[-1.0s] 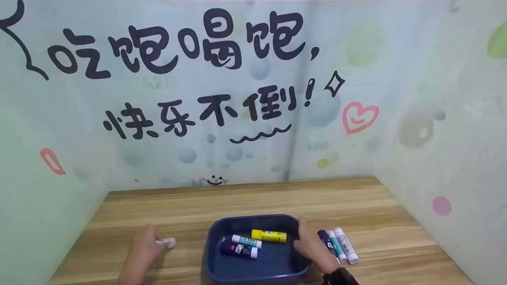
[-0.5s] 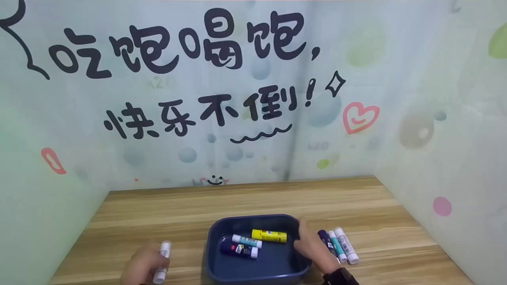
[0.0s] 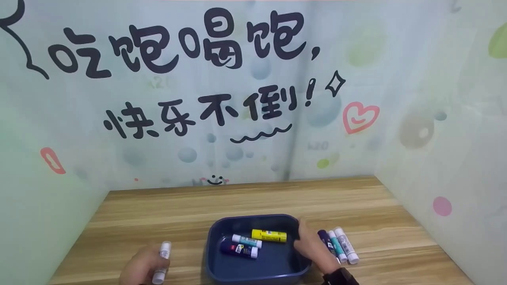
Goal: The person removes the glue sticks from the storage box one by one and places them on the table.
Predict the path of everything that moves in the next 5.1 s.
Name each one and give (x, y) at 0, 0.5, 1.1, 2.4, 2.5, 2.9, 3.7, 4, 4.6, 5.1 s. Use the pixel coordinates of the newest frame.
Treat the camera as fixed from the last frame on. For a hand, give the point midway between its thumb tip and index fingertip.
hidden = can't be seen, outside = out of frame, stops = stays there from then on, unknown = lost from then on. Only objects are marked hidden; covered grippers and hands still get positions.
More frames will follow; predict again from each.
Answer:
dark navy glue stick with white base: (238, 250) (238, 250) (238, 250) (240, 259) (240, 258) (240, 254) (220, 234) (206, 226) (180, 234) (178, 241)
left hand: (166, 253) (185, 227) (239, 243) (242, 255) (242, 254) (241, 250) (225, 230) (211, 222) (181, 227) (179, 236)

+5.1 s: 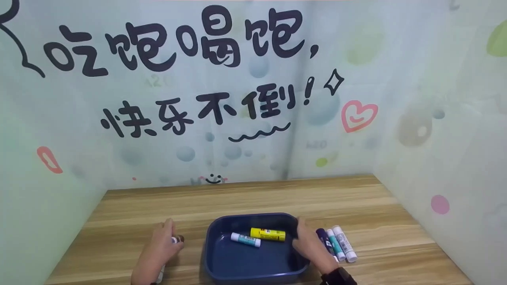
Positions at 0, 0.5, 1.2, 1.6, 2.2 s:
dark navy glue stick with white base: (176, 240) (173, 269) (172, 263) stops
left hand: (177, 235) (181, 252) (195, 229) (235, 233) unknown

